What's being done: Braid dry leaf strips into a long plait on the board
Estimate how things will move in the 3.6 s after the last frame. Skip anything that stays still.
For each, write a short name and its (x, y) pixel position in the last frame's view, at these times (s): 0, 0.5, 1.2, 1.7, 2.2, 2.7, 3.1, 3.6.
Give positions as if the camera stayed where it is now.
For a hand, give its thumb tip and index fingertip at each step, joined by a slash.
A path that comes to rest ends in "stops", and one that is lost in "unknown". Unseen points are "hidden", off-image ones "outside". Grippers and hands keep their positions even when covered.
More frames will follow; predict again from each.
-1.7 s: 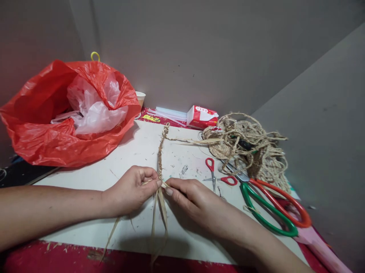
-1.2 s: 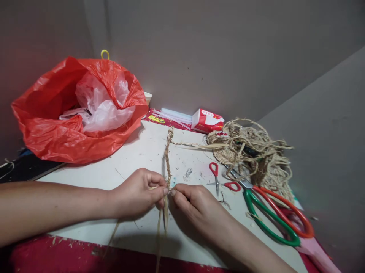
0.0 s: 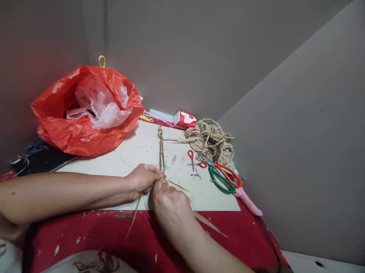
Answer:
braided dry leaf plait: (163, 158) (164, 158) (171, 156) stops
left hand: (165, 176)/(164, 179) (168, 174)/(165, 178) (174, 171)/(169, 174) (170, 170)/(169, 178) (165, 178)/(165, 185) (171, 181)/(168, 186) (168, 189)/(170, 178) (167, 178)/(168, 186)
right hand: (165, 190)/(160, 188) (194, 173)/(187, 175) (168, 179)/(164, 181) (168, 172)/(167, 186) (168, 181)/(168, 188) (166, 177)/(172, 191) (165, 176)/(166, 189) (168, 176)/(167, 187)

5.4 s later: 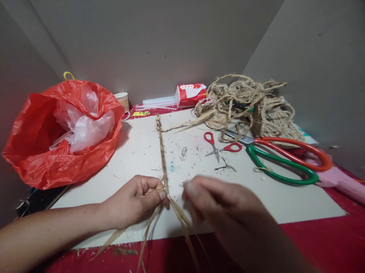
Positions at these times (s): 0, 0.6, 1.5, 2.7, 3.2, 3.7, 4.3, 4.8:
left hand: (173, 192)/(167, 207) (170, 197)/(169, 214) (160, 238)/(155, 251) (173, 194)/(168, 210) (176, 196)/(177, 217) (175, 194)/(172, 208) (174, 197)/(167, 210) (159, 207)/(160, 222)
right hand: (185, 194)/(190, 212) (165, 193)/(177, 214) (160, 198)/(165, 213) (180, 208)/(176, 214) (181, 228)/(167, 224) (173, 182)/(176, 196) (162, 192)/(180, 216) (163, 193)/(169, 217)

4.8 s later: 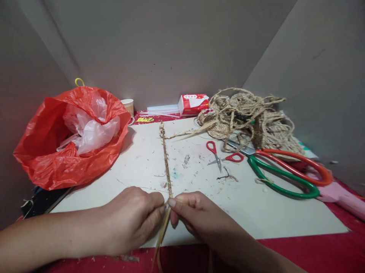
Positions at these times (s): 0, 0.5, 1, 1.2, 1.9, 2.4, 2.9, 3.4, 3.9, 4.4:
braided dry leaf plait: (167, 171) (163, 172) (164, 165) (166, 164) (169, 128) (156, 134) (155, 139) (150, 139) (180, 156) (176, 148)
left hand: (164, 212)/(165, 228) (170, 254)/(163, 260) (175, 188)/(180, 197) (173, 189)/(182, 190) (170, 118)/(175, 115) (158, 136)/(163, 135) (158, 138)/(163, 139) (153, 135)/(154, 145) (180, 176)/(174, 183) (161, 156)/(161, 163)
right hand: (167, 199)/(173, 224) (165, 200)/(170, 216) (167, 189)/(171, 209) (173, 193)/(177, 204) (159, 119)/(172, 129) (155, 140)/(160, 144) (155, 144)/(161, 150) (161, 135)/(160, 145) (181, 118)/(178, 121) (177, 122)/(177, 112)

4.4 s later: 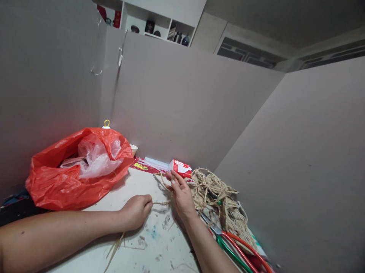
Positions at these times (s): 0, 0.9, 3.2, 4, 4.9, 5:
braided dry leaf plait: (164, 202) (154, 198) (174, 221) (174, 214) (183, 218) (181, 219)
left hand: (150, 205)/(148, 213) (149, 199)/(150, 204) (149, 202)/(150, 207) (153, 201)/(150, 203) (193, 207)/(188, 211) (191, 209)/(187, 213)
right hand: (171, 181)/(172, 173) (154, 184)/(151, 179) (201, 216)/(209, 228) (210, 208)/(213, 205) (194, 203)/(189, 199) (192, 204)/(186, 199)

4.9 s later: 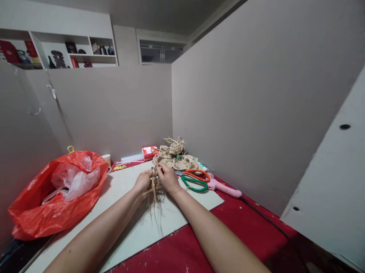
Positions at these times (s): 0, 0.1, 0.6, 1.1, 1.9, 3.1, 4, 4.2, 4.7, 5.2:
left hand: (156, 170)/(155, 174) (156, 172)/(155, 176) (155, 171)/(154, 175) (147, 167)/(148, 172) (144, 165)/(145, 170) (149, 169)/(150, 174) (146, 165)/(147, 171) (149, 169)/(150, 174) (151, 171)/(152, 176) (147, 168)/(147, 172)
right hand: (157, 168)/(154, 168) (156, 169)/(154, 169) (158, 169)/(155, 170) (153, 168)/(152, 170) (150, 173)/(153, 174) (154, 179)/(153, 177) (160, 172)/(160, 173) (156, 176)/(156, 176) (154, 177)/(153, 172) (173, 160)/(173, 159)

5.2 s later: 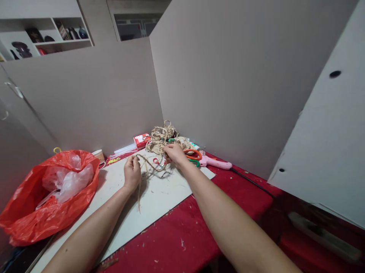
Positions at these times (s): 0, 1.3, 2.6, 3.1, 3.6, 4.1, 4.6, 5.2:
braided dry leaf plait: (148, 165) (145, 156) (149, 155) (153, 159) (147, 161) (146, 165) (150, 156) (138, 165)
left hand: (137, 158)/(138, 162) (142, 157)/(142, 162) (150, 160)/(148, 152) (149, 169)/(154, 156) (147, 169)/(150, 159) (144, 166)/(147, 155) (149, 168)/(147, 157) (138, 166)/(140, 165)
right hand: (163, 146)/(164, 145) (156, 157)/(159, 158) (154, 150)/(154, 153) (154, 152)/(152, 155) (148, 161)/(148, 161) (142, 161)/(146, 163) (148, 145)/(152, 149) (127, 153)/(127, 151)

